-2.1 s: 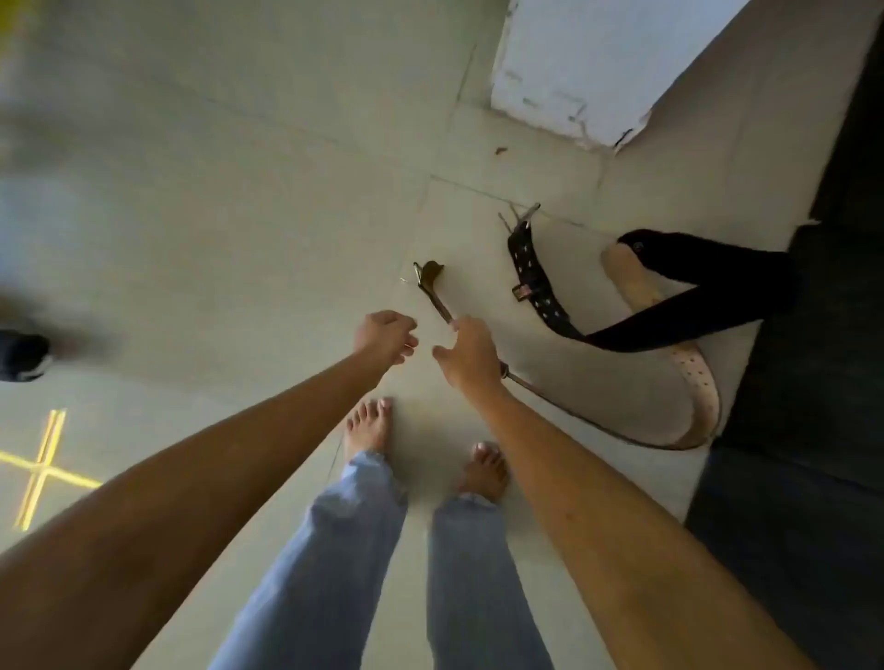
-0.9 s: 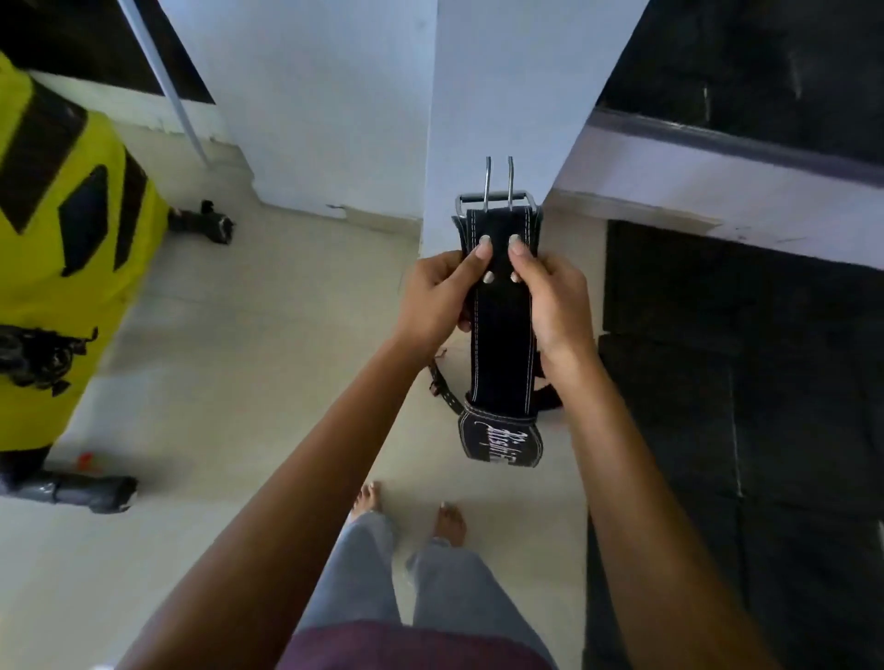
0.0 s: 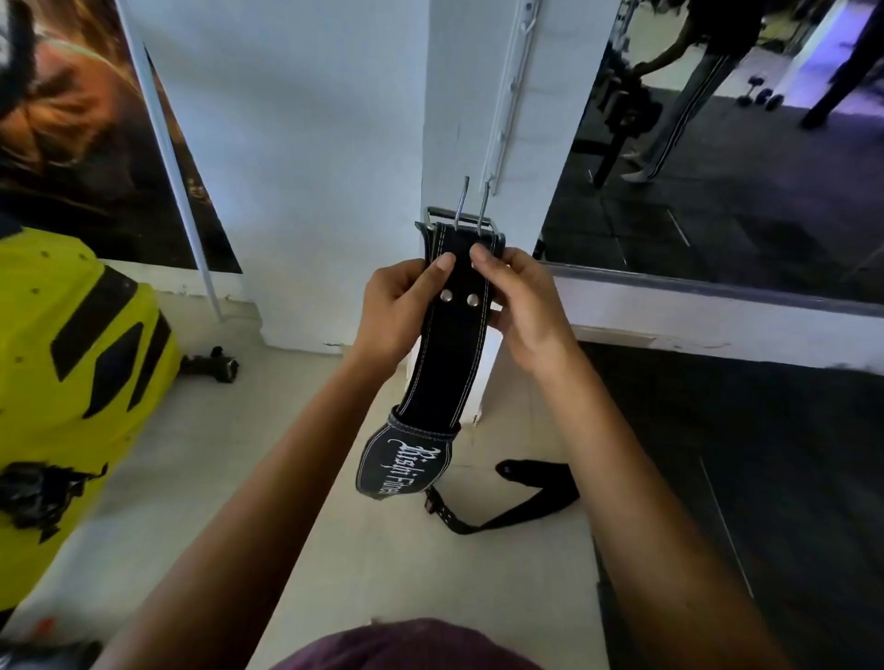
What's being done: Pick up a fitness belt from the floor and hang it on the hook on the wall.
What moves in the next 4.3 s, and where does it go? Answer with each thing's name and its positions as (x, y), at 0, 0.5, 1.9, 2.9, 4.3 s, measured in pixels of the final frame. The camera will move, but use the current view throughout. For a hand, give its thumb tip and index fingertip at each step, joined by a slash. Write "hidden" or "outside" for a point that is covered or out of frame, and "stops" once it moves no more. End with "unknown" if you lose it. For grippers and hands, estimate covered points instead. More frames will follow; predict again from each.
black Rishi Fitness leather belt: (402, 466) (425, 503) (403, 425) (550, 64) (530, 17)
left hand: (452, 254)/(438, 302) (436, 273)/(425, 307) (445, 247)/(435, 181) outside (494, 74)/(491, 49)
right hand: (472, 253)/(470, 261) (456, 290)/(455, 291) (460, 266)/(512, 225) outside (544, 28)/(560, 7)

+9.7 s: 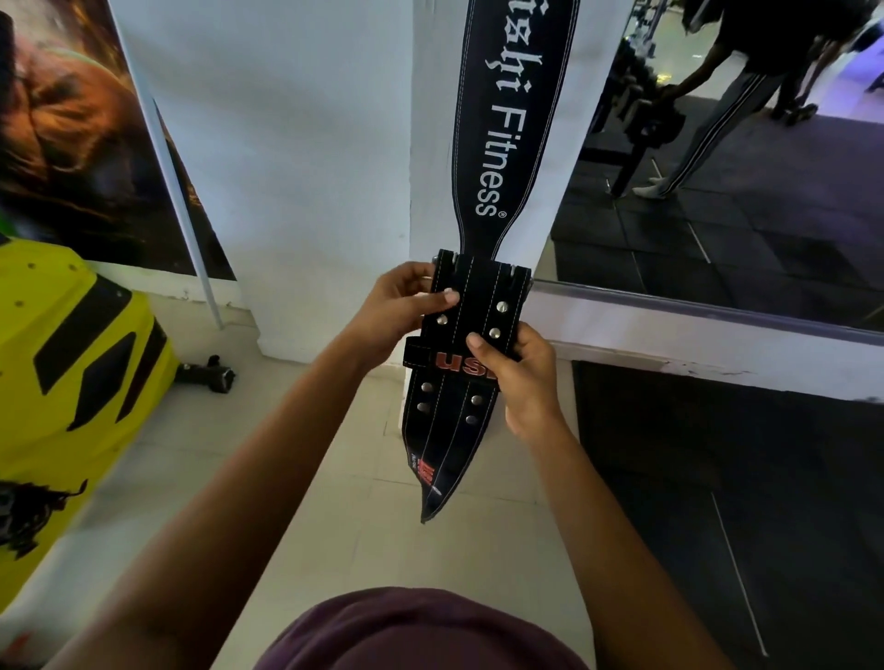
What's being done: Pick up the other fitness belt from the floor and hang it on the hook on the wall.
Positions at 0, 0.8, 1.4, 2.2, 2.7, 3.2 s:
black USI belt with red logo: (437, 456) (441, 496) (456, 348) outside outside outside
left hand: (454, 301)/(449, 286) (427, 310)/(452, 331) (465, 107)/(487, 162) outside outside outside
right hand: (471, 339)/(480, 321) (486, 333)/(473, 340) (559, 151)/(532, 164) outside outside outside

